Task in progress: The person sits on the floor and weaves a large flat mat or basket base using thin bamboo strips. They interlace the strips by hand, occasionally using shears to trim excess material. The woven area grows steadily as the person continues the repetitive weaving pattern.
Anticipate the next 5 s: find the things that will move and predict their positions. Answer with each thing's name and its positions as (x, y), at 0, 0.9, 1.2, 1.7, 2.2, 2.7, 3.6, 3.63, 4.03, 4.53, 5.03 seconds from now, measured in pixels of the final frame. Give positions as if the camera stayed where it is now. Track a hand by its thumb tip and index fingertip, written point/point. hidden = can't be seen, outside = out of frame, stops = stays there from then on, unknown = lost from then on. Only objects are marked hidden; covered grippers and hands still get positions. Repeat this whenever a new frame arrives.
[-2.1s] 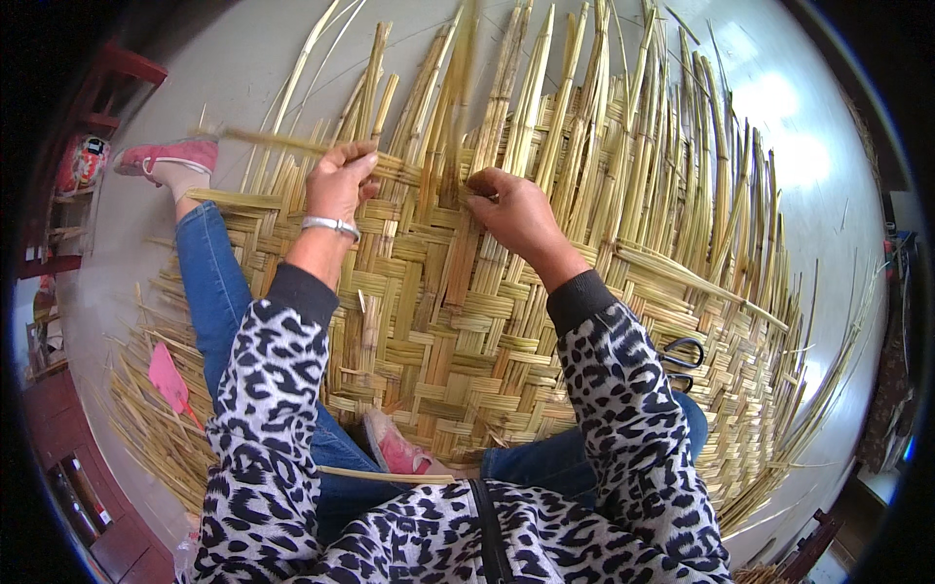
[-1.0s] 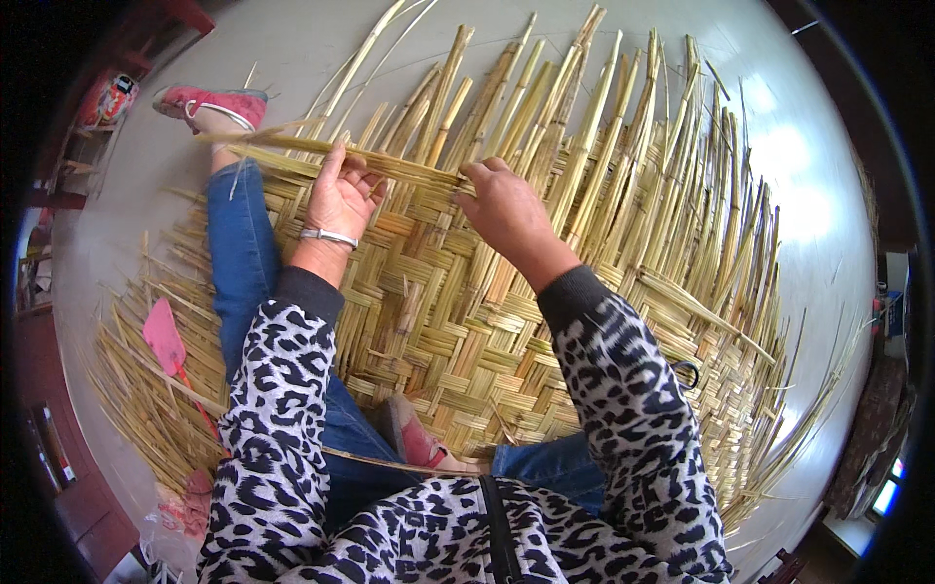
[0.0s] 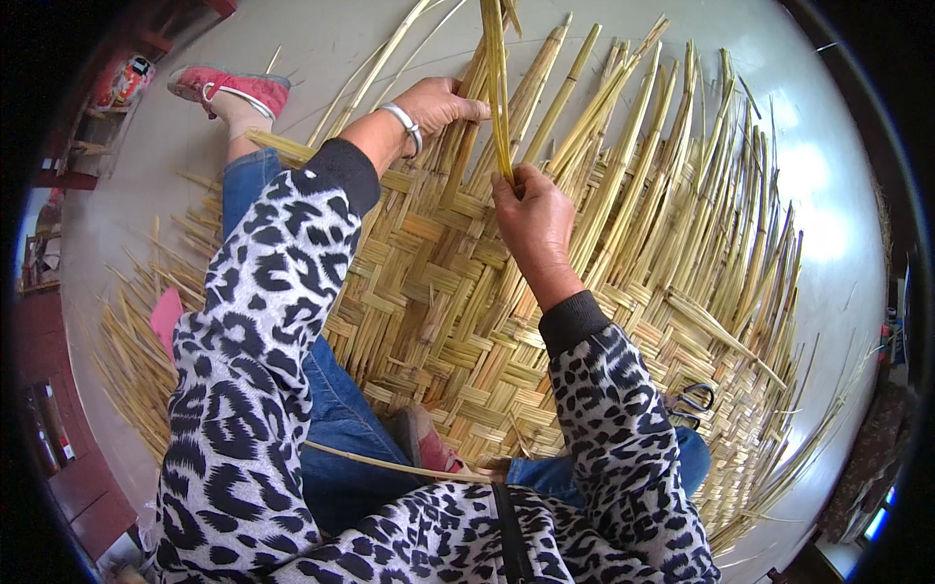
flat bamboo weaving strip: (498, 95) (530, 118) (516, 113) (462, 60) (438, 73) (360, 140) (336, 150) (336, 151) (387, 103) (420, 80) (447, 84)
left hand: (494, 111)/(484, 109) (503, 128)/(503, 121) (506, 109)/(504, 108) (452, 61)/(478, 75) (458, 82)/(457, 86) (391, 139)/(390, 138) (335, 131)/(355, 142) (333, 129)/(355, 141) (377, 90)/(394, 117) (413, 129)/(406, 118) (409, 131)/(409, 130)
right hand: (499, 178)/(512, 187) (503, 172)/(513, 180) (498, 175)/(506, 179) (495, 174)/(506, 178) (503, 168)/(507, 174) (494, 183)/(498, 176) (406, 175)/(413, 158) (399, 175)/(410, 160) (406, 154)/(423, 152) (420, 148)/(434, 146) (423, 147)/(436, 148)

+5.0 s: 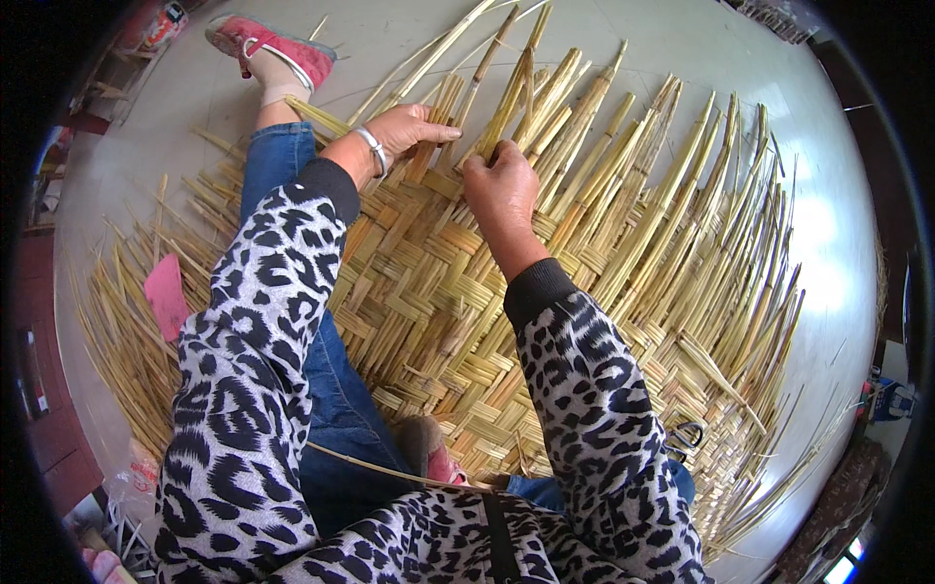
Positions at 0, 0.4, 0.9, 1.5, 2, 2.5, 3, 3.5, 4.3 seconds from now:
flat bamboo weaving strip: (510, 95) (397, 99) (372, 142) (376, 142) hidden hidden hidden hidden hidden
flat bamboo weaving strip: (719, 377) (719, 377) (719, 377) (719, 377) (732, 375) (748, 349) (740, 264) (745, 331) (734, 401)
left hand: (460, 134)/(457, 132) (419, 114)/(425, 108) (397, 141)/(396, 136) (427, 192)/(429, 159) (670, 333)/(694, 308) (697, 350)/(689, 332) (692, 322)/(673, 317) (696, 339)/(687, 324) (691, 346)/(680, 329)
right hand: (474, 154)/(484, 157) (462, 170)/(466, 159) (473, 200)/(461, 183) (652, 359)/(662, 335) (757, 403)/(749, 390) (762, 344)/(749, 333) (738, 276)/(741, 280) (787, 318)/(778, 300) (737, 386)/(732, 381)

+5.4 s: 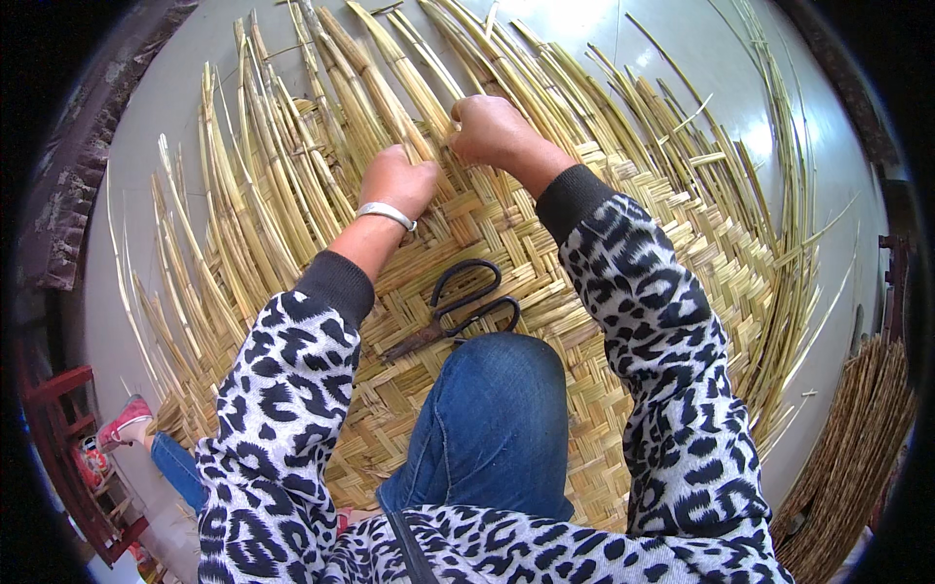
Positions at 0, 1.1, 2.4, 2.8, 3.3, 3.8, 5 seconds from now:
flat bamboo weaving strip: (409, 124) (438, 101) (578, 141) (516, 80) (487, 86) (514, 109) (545, 107)
left hand: (428, 163)/(418, 164) (450, 181)/(441, 162) (536, 169)/(517, 153) (514, 140)/(498, 152) (501, 133)/(494, 153) (513, 138)/(502, 148) (491, 124)/(486, 133)
right hand: (454, 137)/(463, 124) (448, 137)/(449, 132) (625, 114)/(601, 120) (522, 93)/(519, 103) (500, 119)/(512, 107) (512, 96)/(505, 95) (537, 77)/(524, 73)

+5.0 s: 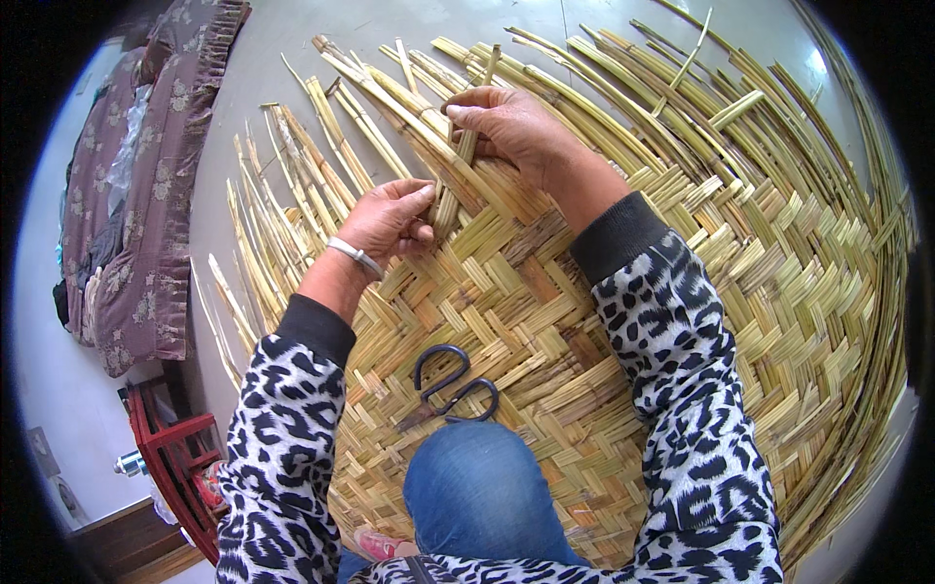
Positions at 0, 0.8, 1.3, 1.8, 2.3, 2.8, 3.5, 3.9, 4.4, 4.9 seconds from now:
flat bamboo weaving strip: (465, 146) (467, 136) (506, 147) (521, 158) (543, 120) (472, 137) (502, 148) hidden hidden hidden
left hand: (431, 185)/(439, 191) (417, 152)/(423, 136) (431, 172)/(432, 141) (430, 179)/(414, 162) (530, 146)/(515, 156) (488, 134)/(486, 151) (498, 147)/(498, 144) (537, 197)/(512, 168) (570, 268)/(557, 214) (437, 309)/(403, 274)
right hand: (446, 111)/(443, 109) (450, 117)/(442, 107) (516, 100)/(505, 90) (549, 119)/(546, 116) (535, 57)/(549, 68) (495, 69)/(514, 81) (494, 88)/(505, 73) (526, 104)/(535, 85) (477, 114)/(476, 64) (438, 199)/(426, 175)

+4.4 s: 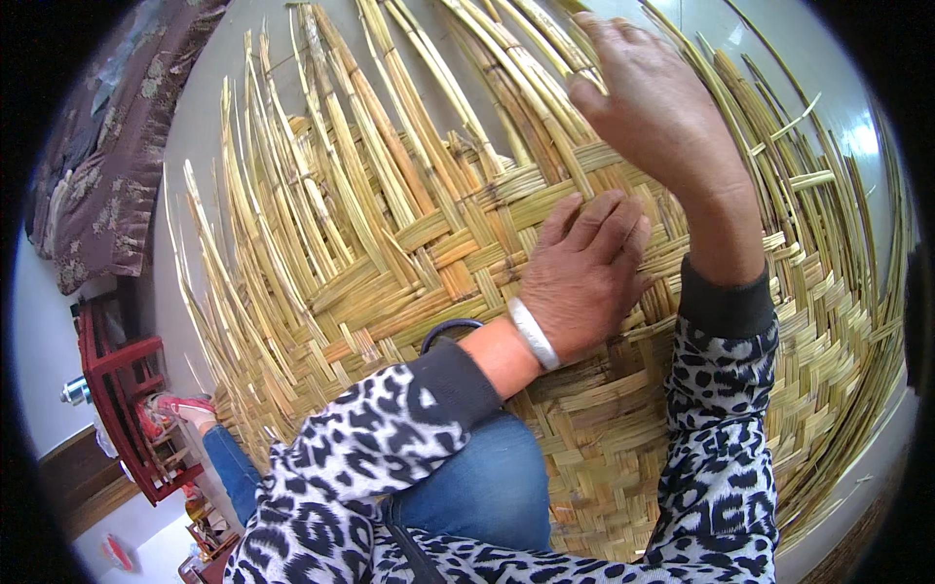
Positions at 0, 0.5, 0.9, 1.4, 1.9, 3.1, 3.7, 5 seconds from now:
long thin pale bamboo strip: hidden hidden hidden hidden hidden (302, 553) (283, 521) (235, 346)
left hand: (629, 270)/(638, 212) (460, 272)/(429, 223) (453, 265)/(437, 226) (455, 262)/(437, 224) (423, 324)/(415, 290) (346, 559)/(340, 546) (303, 515)/(300, 506) (218, 369)/(207, 357)
right hand: (595, 75)/(607, 23) (504, 148)/(498, 117) (546, 227)/(537, 205) (549, 227)/(529, 204) (558, 233)/(569, 198) (509, 207)/(526, 172) (305, 525)/(300, 488) (261, 330)/(261, 312)

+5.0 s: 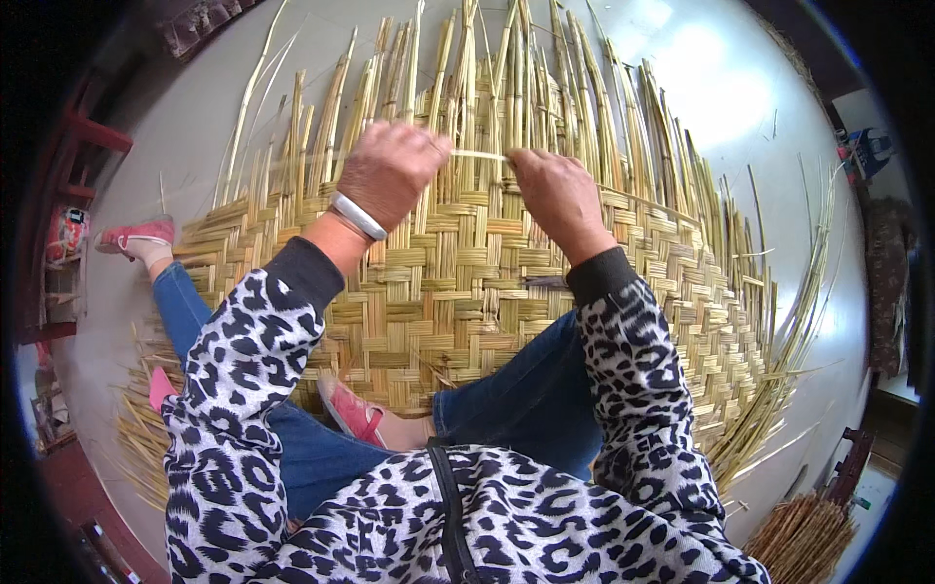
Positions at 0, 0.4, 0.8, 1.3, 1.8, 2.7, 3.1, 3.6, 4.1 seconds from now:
long thin pale bamboo strip: (479, 155) (509, 140) (492, 121) (506, 117) (519, 119) (498, 149) (493, 141) (497, 152) (507, 161)
left hand: (435, 155)/(449, 136) (417, 148)/(411, 145) (455, 140)/(419, 130) (468, 112)/(459, 122) (478, 109)/(478, 123) (473, 125)/(475, 128) (461, 94)/(466, 91) (407, 107)/(413, 112) (375, 154)/(375, 159)
right hand: (517, 165)/(519, 156) (512, 134)/(504, 141) (495, 144)/(493, 148) (507, 132)/(500, 140) (515, 132)/(501, 139) (507, 141)/(497, 147) (507, 164)/(505, 164) (511, 157)/(515, 158) (507, 153)/(509, 159)

